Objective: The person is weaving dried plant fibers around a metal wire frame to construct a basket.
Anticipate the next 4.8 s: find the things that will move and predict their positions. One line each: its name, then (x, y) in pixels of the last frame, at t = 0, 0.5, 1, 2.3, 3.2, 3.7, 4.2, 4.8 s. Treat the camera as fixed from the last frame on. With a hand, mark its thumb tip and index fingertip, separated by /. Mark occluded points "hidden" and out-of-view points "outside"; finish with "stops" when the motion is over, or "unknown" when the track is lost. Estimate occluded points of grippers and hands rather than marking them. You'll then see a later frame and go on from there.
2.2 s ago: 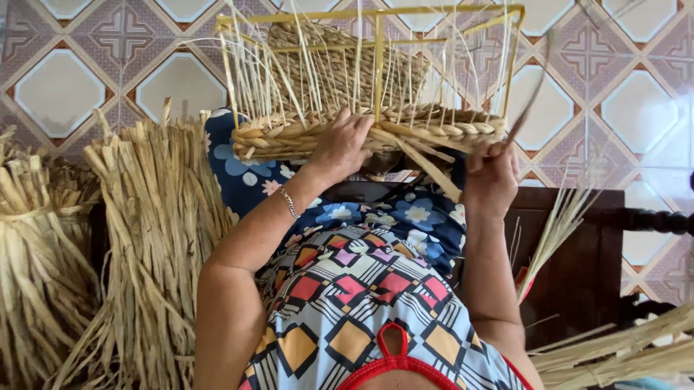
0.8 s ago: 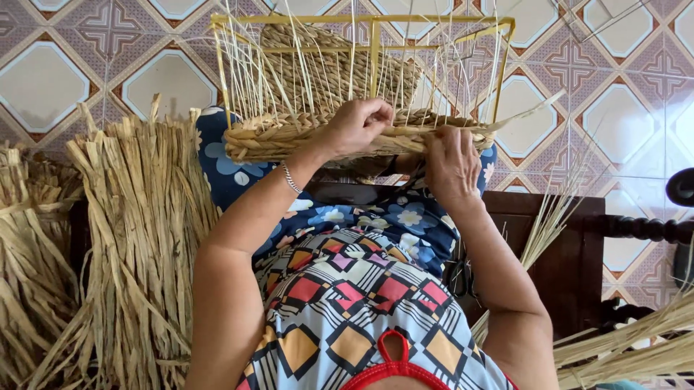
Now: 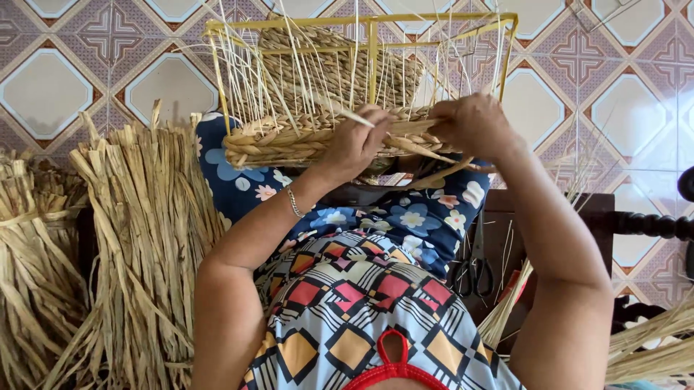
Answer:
dried plant fiber strand: (414, 127) (393, 133) (473, 179) (438, 127) (457, 176) (439, 142) (465, 184) (435, 152)
left hand: (388, 129)/(393, 128) (384, 132)/(383, 119) (392, 106)/(390, 69) (418, 149)/(399, 141) (397, 110)/(398, 94) (409, 116)/(413, 115) (432, 154)/(416, 138) (413, 125)/(408, 126)
right hand: (433, 133)/(433, 127) (403, 135)/(424, 122) (508, 144)/(529, 147) (436, 131)/(472, 141) (439, 134)/(448, 142) (436, 143)/(444, 137) (433, 131)/(449, 133) (427, 128)/(447, 138)

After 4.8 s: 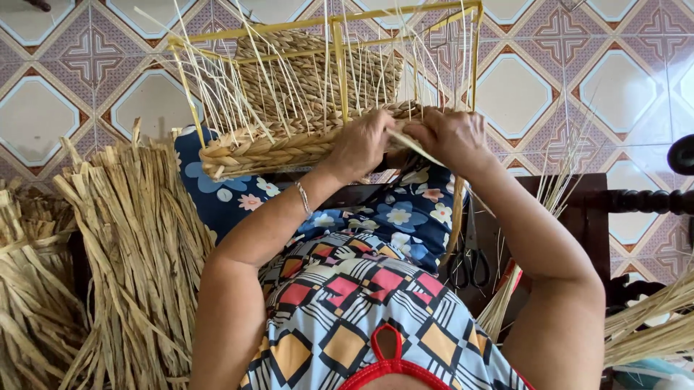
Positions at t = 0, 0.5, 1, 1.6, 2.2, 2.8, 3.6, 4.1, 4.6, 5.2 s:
wire-frame woven basket: (332, 102) (328, 97) (331, 95) (332, 100) (326, 101) (327, 96) (323, 107) (324, 103) (322, 102) (318, 105)
dried plant fiber strand: (418, 148) (469, 119) (424, 125) (430, 121) (435, 145) (469, 121) (455, 121) (443, 125) (436, 135) (446, 132)
left hand: (393, 124)/(388, 124) (390, 103)/(391, 69) (401, 134)/(413, 109) (410, 120)/(408, 120) (404, 112)/(401, 108) (414, 128)/(419, 111) (429, 130)/(431, 116) (416, 137)/(418, 119) (421, 113)/(415, 71) (423, 145)/(441, 118)
right hand: (408, 125)/(429, 133) (458, 128)/(469, 115) (431, 125)/(437, 121) (433, 126)/(441, 121) (433, 128)/(451, 125) (475, 123)/(479, 125) (469, 109)/(460, 129) (439, 125)/(455, 116) (442, 145)/(456, 128) (455, 119)/(461, 114)

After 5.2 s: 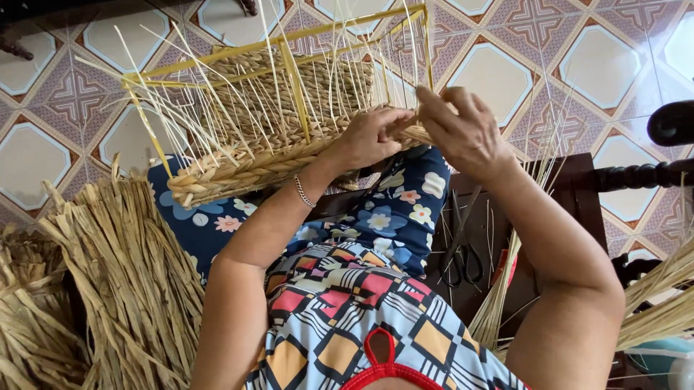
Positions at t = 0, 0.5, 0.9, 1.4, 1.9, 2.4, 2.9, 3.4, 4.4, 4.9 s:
wire-frame woven basket: (288, 117) (290, 118) (288, 113) (289, 116) (290, 114) (287, 111) (288, 111) (288, 112) (299, 114) (250, 102)
dried plant fiber strand: (416, 128) (420, 117) (420, 134) (428, 139) (421, 115) (436, 108) (432, 127) (468, 100) (468, 107) (425, 94)
left hand: (397, 143)/(412, 114) (402, 117)/(402, 112) (403, 120)/(399, 109) (403, 115)/(403, 99) (411, 142)/(412, 133) (416, 108)/(416, 106) (416, 113)/(409, 110) (419, 111)/(420, 106) (452, 104)/(435, 112) (401, 41)/(387, 56)
right hand: (422, 114)/(427, 109) (431, 115)/(439, 118) (422, 115)/(438, 117) (424, 146)/(440, 136) (435, 109)/(447, 97) (446, 107)/(454, 107) (438, 112)/(452, 111) (446, 109)/(445, 100) (482, 89)/(468, 92) (475, 85)/(462, 84)

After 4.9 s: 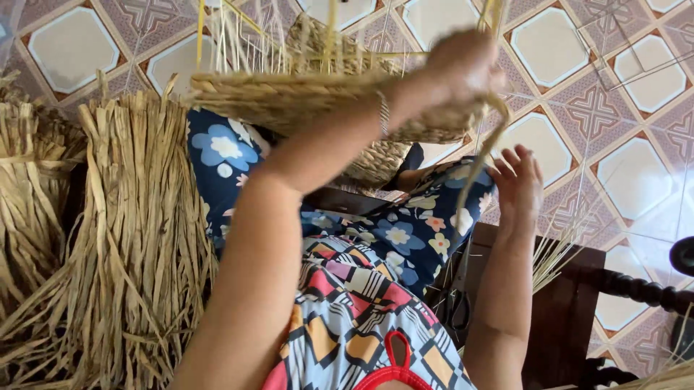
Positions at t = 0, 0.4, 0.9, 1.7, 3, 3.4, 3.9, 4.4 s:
wire-frame woven basket: (342, 76) (403, 66) (398, 104) (396, 108) (371, 111) (381, 104) (373, 107) (367, 107)
dried plant fiber strand: (488, 141) (424, 130) (312, 187) (331, 189) (312, 173) hidden hidden hidden
long dried plant fiber strand: hidden hidden hidden (200, 149) (396, 209) (360, 182) (379, 176) (384, 182)
left hand: (502, 85)/(484, 92) (446, 14)/(417, 32) (294, 116)/(287, 119) (212, 138)/(213, 133) (270, 128)/(275, 120) (307, 140)/(314, 127) (303, 135)/(315, 116) (304, 141)/(312, 131)
right hand: (532, 153)/(518, 147) (536, 113)/(513, 103) (465, 155)/(478, 135) (468, 163)/(477, 147) (603, 130)/(582, 131) (376, 161)/(386, 147) (311, 138)/(309, 133) (283, 186)/(300, 165)

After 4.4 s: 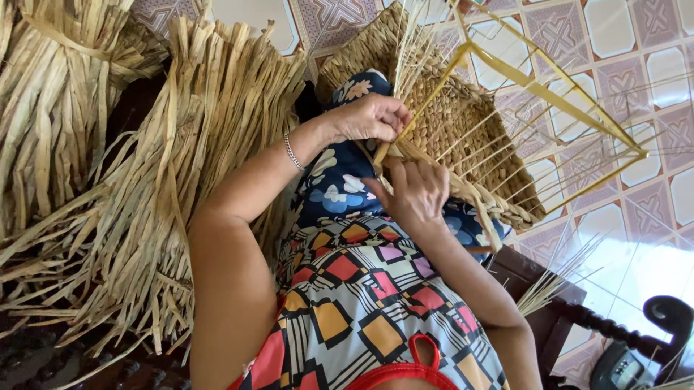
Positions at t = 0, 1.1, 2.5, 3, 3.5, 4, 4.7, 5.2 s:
wire-frame woven basket: (483, 130) (501, 123) (510, 138) (502, 135) (507, 138) (514, 138) (515, 140) (509, 140)
long dried plant fiber strand: (477, 211) (474, 161) (459, 178) (475, 189) (472, 163) (468, 172) (471, 187) (486, 200)
left hand: (395, 137)/(406, 129) (420, 142)/(451, 114) (432, 134)/(453, 122) (413, 165)/(455, 133) (440, 183)/(455, 163) (444, 170)/(442, 163) (451, 144)/(478, 105) (434, 153)/(453, 162)
right hand: (366, 178)/(392, 163) (498, 181)/(505, 175) (468, 184)/(481, 184) (508, 185)/(514, 188) (507, 170)/(510, 171) (477, 180)/(493, 175) (454, 197)/(481, 192) (440, 203)/(460, 183)

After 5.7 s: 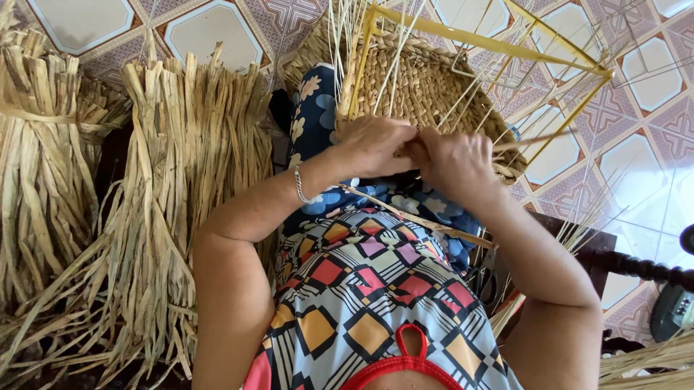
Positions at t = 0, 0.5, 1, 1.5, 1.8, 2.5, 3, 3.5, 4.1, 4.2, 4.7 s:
wire-frame woven basket: (447, 95) (445, 93) (444, 87) (450, 89) (453, 96) (433, 83) (410, 89) (393, 103) (424, 94) (415, 89) (413, 93)
long dried plant fiber strand: (439, 225) (452, 215) (464, 175) (478, 181) (455, 229) (420, 159) (473, 164) (437, 164) stops
dried plant fiber strand: hidden hidden hidden hidden hidden hidden hidden hidden (178, 148) (212, 144) (324, 160)
left hand: (411, 166)/(402, 153) (416, 159)/(401, 144) (414, 156)/(411, 144) (417, 167)/(426, 153) (394, 162)/(389, 162) (402, 122)/(399, 119) (403, 117)/(403, 98) (362, 125)/(365, 115) (174, 132)/(170, 135) (201, 142)/(191, 146) (317, 174)/(325, 171)
right hand: (413, 146)/(432, 146) (410, 146)/(417, 148) (417, 144)/(421, 150) (419, 142)/(427, 150) (410, 141)/(432, 148) (437, 160)/(450, 160) (573, 183)/(574, 193) (568, 198)/(576, 191) (523, 177)/(526, 171) (510, 173)/(507, 167) (384, 168)/(373, 146)

